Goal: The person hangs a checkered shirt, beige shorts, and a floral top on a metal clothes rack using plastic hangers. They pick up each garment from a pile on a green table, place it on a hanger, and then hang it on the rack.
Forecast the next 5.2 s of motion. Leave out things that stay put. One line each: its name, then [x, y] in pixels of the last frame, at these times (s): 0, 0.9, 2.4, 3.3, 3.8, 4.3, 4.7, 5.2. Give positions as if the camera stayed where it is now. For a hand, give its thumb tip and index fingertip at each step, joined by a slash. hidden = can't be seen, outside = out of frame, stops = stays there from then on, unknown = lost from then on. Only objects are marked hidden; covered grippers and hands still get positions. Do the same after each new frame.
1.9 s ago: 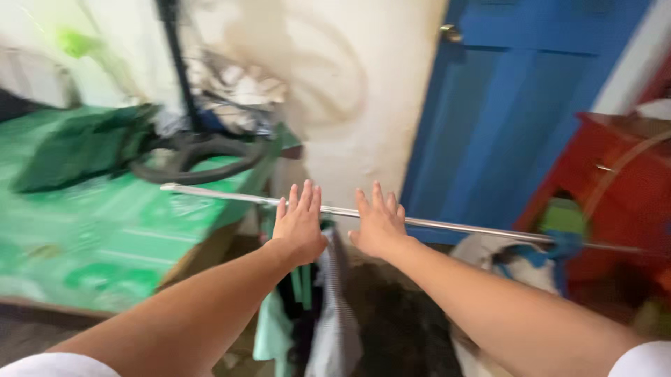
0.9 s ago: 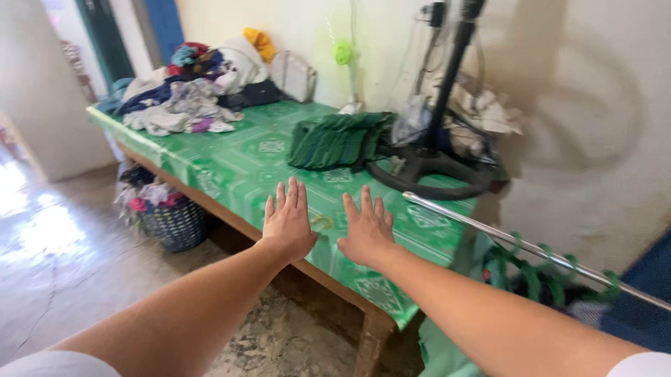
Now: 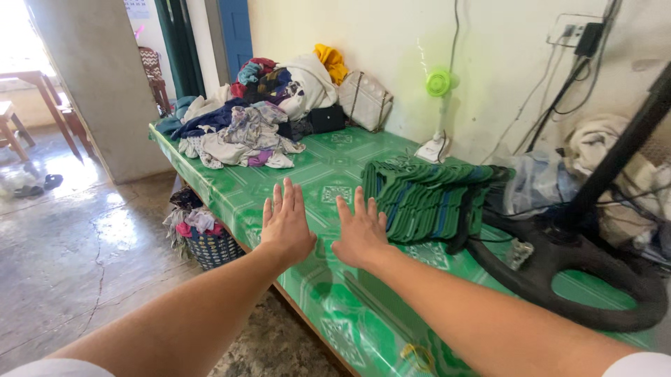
floral top with lace panel: [256, 126] [256, 126] [259, 108] [280, 152] [272, 173] [278, 182] stops
left hand: [312, 238]/[294, 186] [223, 167]/[218, 125] [259, 120]/[261, 120] [247, 168]/[253, 170] [284, 148]/[280, 161] [277, 160]/[281, 164] [273, 167]/[285, 166] [306, 154]/[304, 162]
right hand: [336, 247]/[342, 195] [249, 181]/[263, 141] [266, 126]/[272, 125] [309, 159]/[322, 163] [261, 150]/[264, 148] [279, 189]/[297, 191] [296, 155]/[297, 166] [277, 146]/[278, 147]

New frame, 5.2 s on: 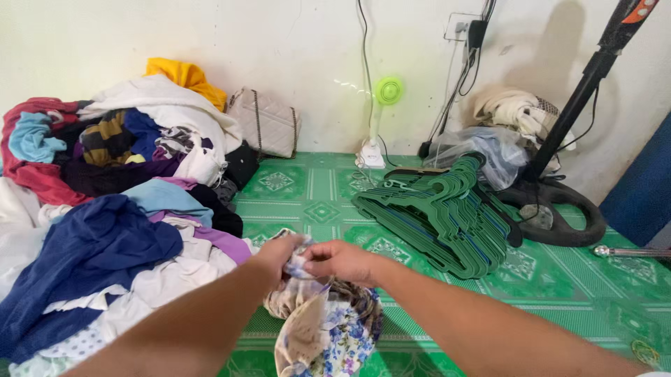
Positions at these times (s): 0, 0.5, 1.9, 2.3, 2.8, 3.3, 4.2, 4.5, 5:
floral top with lace panel: [325, 314] [329, 285] [326, 283] [330, 273] [334, 276] [337, 285] stops
left hand: [298, 238]/[299, 250] [332, 177]/[347, 181] [355, 171]/[339, 178] [331, 159]/[322, 170] [337, 171]/[329, 180] [359, 184]/[354, 193] [352, 178]/[354, 183] [345, 177]/[349, 186] [347, 183]/[348, 189]
right hand: [306, 263]/[302, 264] [356, 219]/[353, 209] [343, 175]/[334, 175] [354, 174]/[357, 186] [354, 170]/[360, 187] [354, 171]/[353, 193] [365, 173]/[360, 182] [369, 178]/[362, 188] [366, 194]/[357, 201]

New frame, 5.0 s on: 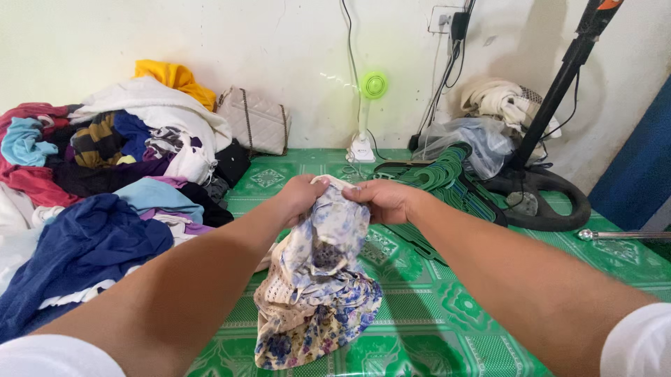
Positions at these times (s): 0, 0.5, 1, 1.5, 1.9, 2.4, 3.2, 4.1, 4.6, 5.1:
floral top with lace panel: [321, 278] [316, 280] [314, 275] [311, 283] [314, 282] [316, 280] [317, 286] [324, 269] [327, 268] [324, 260]
left hand: [328, 179]/[330, 186] [323, 204]/[326, 214] [311, 162]/[332, 171] [289, 192]/[282, 200] [306, 179]/[321, 193] [312, 200]/[319, 207] [313, 223]/[305, 227] [291, 182]/[298, 200] [307, 181]/[311, 196] [285, 156]/[301, 164]
right hand: [345, 189]/[338, 196] [358, 185]/[350, 189] [332, 215]/[331, 206] [357, 210]/[337, 209] [338, 200]/[329, 212] [355, 188]/[347, 195] [355, 207]/[347, 186] [351, 189]/[346, 186] [345, 181]/[339, 181] [348, 199]/[336, 189]

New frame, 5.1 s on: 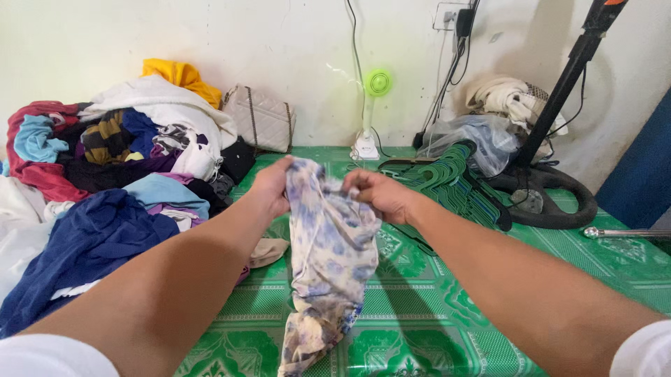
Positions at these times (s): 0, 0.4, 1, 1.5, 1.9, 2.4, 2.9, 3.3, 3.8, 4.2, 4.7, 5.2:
floral top with lace panel: [330, 260] [325, 244] [338, 247] [305, 235] [324, 236] [326, 234] [327, 221] [320, 239] [322, 238] [311, 222] [323, 222] [333, 235]
left hand: [293, 156]/[309, 164] [270, 157]/[281, 153] [324, 172]/[327, 184] [293, 144]/[306, 152] [308, 180]/[314, 203] [314, 158]/[323, 161] [309, 153]/[327, 167] [314, 164]/[328, 175] [325, 198]/[334, 208] [299, 161]/[309, 173] [296, 169]/[297, 180] [341, 196]/[340, 195]
right hand: [355, 200]/[344, 190] [366, 193]/[358, 191] [367, 158]/[373, 166] [325, 229]/[327, 232] [359, 190]/[355, 191] [348, 243]/[354, 225] [357, 186]/[359, 187] [347, 224]/[336, 210] [354, 168]/[351, 171] [342, 194]/[338, 194] [360, 182]/[356, 199] [352, 166]/[350, 182]

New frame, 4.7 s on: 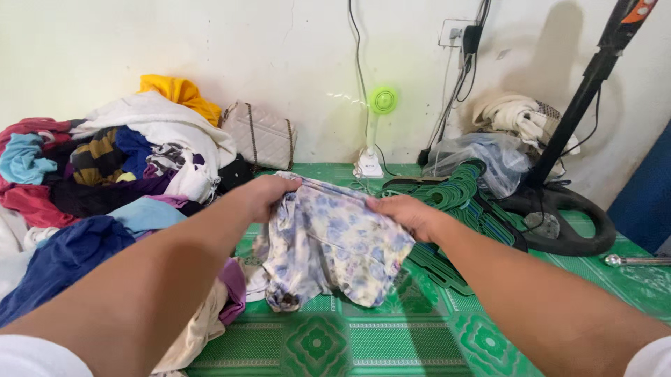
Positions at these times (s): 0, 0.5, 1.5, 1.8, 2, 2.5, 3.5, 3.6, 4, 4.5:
floral top with lace panel: [330, 241] [341, 256] [341, 279] [338, 275] [328, 301] [343, 272] [344, 274] [343, 273] [336, 283] [328, 283]
left hand: [303, 187]/[303, 198] [350, 216]/[348, 214] [314, 234]/[315, 216] [298, 223]/[291, 225] [325, 208]/[328, 215] [315, 208]/[319, 224] [299, 191]/[327, 200] [297, 209]/[316, 221] [335, 229]/[325, 235] [326, 191]/[322, 207]
right hand: [369, 201]/[365, 218] [361, 184]/[359, 201] [375, 194]/[366, 192] [390, 199]/[388, 197] [344, 236]/[345, 214] [370, 206]/[363, 210] [371, 209]/[355, 219] [391, 193]/[376, 203] [375, 176]/[366, 185] [356, 207]/[372, 197]

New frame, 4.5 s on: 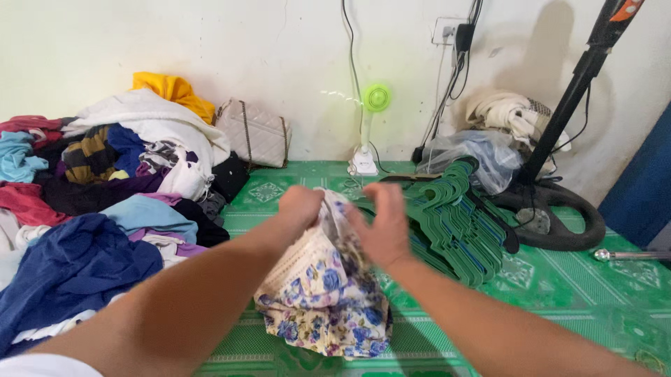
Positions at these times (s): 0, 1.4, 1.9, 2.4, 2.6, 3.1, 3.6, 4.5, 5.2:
floral top with lace panel: [323, 283] [332, 292] [336, 283] [335, 278] [332, 290] [335, 287] [347, 286] [310, 306] [314, 313]
green plastic hanger: [428, 213] [428, 213] [428, 213] [428, 213] [428, 213] [428, 213] [428, 213] [428, 213] [414, 229]
left hand: [321, 192]/[317, 208] [336, 204]/[334, 214] [360, 210]/[360, 221] [330, 187]/[347, 207] [342, 184]/[357, 206] [345, 209]/[333, 225] [284, 245]/[262, 244] [248, 217]/[244, 209] [301, 238]/[313, 220]
right hand: [350, 208]/[365, 198] [352, 228]/[344, 234] [359, 187]/[346, 203] [377, 183]/[357, 197] [357, 199]/[344, 204] [362, 225]/[352, 211] [390, 216]/[388, 212] [374, 284]/[394, 279] [455, 281]/[456, 266]

